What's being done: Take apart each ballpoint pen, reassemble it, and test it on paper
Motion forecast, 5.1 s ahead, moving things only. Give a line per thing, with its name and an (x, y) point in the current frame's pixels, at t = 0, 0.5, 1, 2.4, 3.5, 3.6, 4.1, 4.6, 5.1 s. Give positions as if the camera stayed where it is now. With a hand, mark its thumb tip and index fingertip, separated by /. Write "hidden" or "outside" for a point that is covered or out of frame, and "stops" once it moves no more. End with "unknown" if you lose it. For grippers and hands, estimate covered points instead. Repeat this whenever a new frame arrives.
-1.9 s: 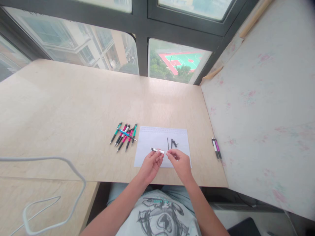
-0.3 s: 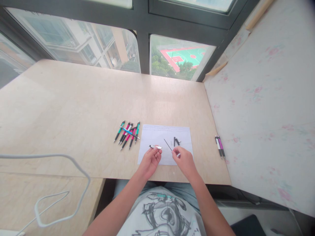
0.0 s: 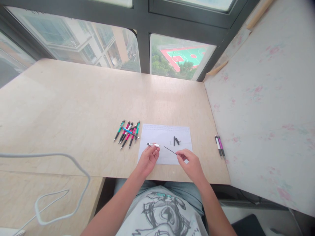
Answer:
white pen barrel with black clicker: (154, 145) (154, 146) (159, 150) (158, 149) (158, 149) (158, 150) (158, 149) stops
thin ink refill: (170, 150) (172, 151) (171, 153) (169, 153) (165, 155) (165, 155) (166, 154) (167, 151) (171, 147)
left hand: (155, 146)/(156, 145) (156, 147)/(156, 146) (162, 152)/(161, 150) (161, 151)/(160, 150) (157, 151)/(158, 149) (157, 151)/(158, 149) (158, 150)/(159, 149) (159, 149)/(160, 148) (164, 149)/(163, 147)
right hand: (179, 157)/(176, 156) (182, 156)/(178, 155) (178, 156)/(176, 157) (175, 155)/(175, 159) (165, 156)/(161, 156) (165, 155)/(160, 156) (166, 156)/(161, 156) (171, 154)/(168, 153) (177, 145)/(175, 149)

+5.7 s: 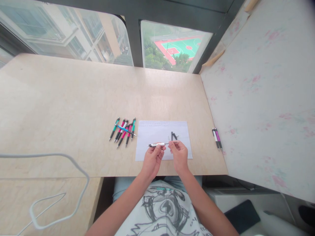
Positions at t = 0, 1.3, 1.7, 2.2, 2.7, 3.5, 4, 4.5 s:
white pen barrel with black clicker: (157, 145) (150, 142) (152, 143) (154, 144) (155, 144) (149, 144) stops
thin ink refill: (167, 144) (162, 140) (166, 142) (167, 142) (167, 143) (163, 142) stops
small metal spring: (169, 138) (170, 139) (173, 142) (174, 142) (171, 143) hidden hidden hidden
black pen front tube: (172, 136) (172, 136) (172, 136) (172, 136) (172, 136) (170, 137) (170, 137) (177, 140)
left hand: (160, 145)/(160, 145) (152, 143)/(152, 142) (155, 144)/(155, 143) (157, 145)/(157, 143) (157, 145)/(157, 144) (152, 145)/(152, 144) (152, 145)/(152, 143) (150, 144)/(150, 143)
right hand: (170, 142)/(170, 145) (172, 140)/(170, 139) (177, 142)/(176, 141) (177, 143)/(176, 142) (173, 144)/(172, 143) (175, 142)/(174, 143) (174, 142)/(173, 141) (183, 143)/(181, 141)

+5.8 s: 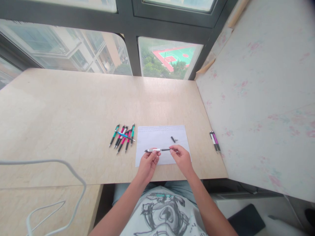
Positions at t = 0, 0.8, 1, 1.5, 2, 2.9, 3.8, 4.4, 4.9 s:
thin ink refill: hidden hidden hidden hidden hidden hidden (163, 150) (165, 148) (164, 143)
black pen front tube: (166, 149) (165, 151) (165, 152) (166, 153) (165, 152) (165, 152) (169, 148) (173, 146) (171, 145)
right hand: (171, 151)/(169, 149) (169, 153)/(167, 152) (169, 153)/(167, 153) (170, 154)/(168, 154) (169, 153)/(167, 154) (169, 153)/(168, 154) (167, 149)/(165, 148) (172, 146)/(171, 146) (169, 143)/(169, 145)

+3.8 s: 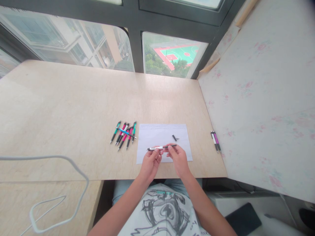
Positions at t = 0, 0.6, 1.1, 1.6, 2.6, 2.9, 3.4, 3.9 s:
thin ink refill: (165, 147) (166, 146) (165, 141) (166, 140) (163, 141) (162, 141) (162, 141) (161, 139)
black pen front tube: (171, 146) (175, 145) (173, 143) (174, 141) (170, 142) (171, 141) (171, 140) (170, 138)
right hand: (169, 146)/(167, 146) (174, 144)/(173, 145) (171, 141)/(170, 143) (173, 140)/(172, 141) (168, 141)/(168, 142) (168, 140)/(167, 141) (168, 139)/(167, 141) (167, 138)/(167, 139)

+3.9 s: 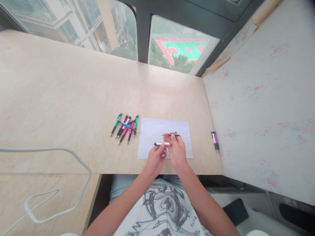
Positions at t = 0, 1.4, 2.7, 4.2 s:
black pen front tube: (175, 135) (175, 141) (174, 142) (171, 145)
right hand: (173, 134)/(172, 136) (174, 142)/(171, 141) (173, 143)/(172, 139) (174, 146)/(173, 147)

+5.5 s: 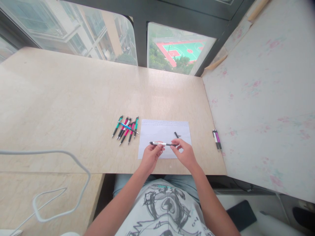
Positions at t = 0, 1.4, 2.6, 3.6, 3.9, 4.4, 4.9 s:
black rubber pen grip: (176, 135) (177, 134) (178, 142) (170, 145) stops
silver pen tip cone: (180, 136) (180, 136) (180, 136) (180, 136) (180, 136) (183, 134) (177, 144)
right hand: (172, 146)/(171, 143) (177, 140)/(174, 144) (180, 143)/(178, 142) (171, 146)/(170, 145) (177, 141)/(175, 139) (183, 134)/(181, 133) (178, 145)/(175, 145)

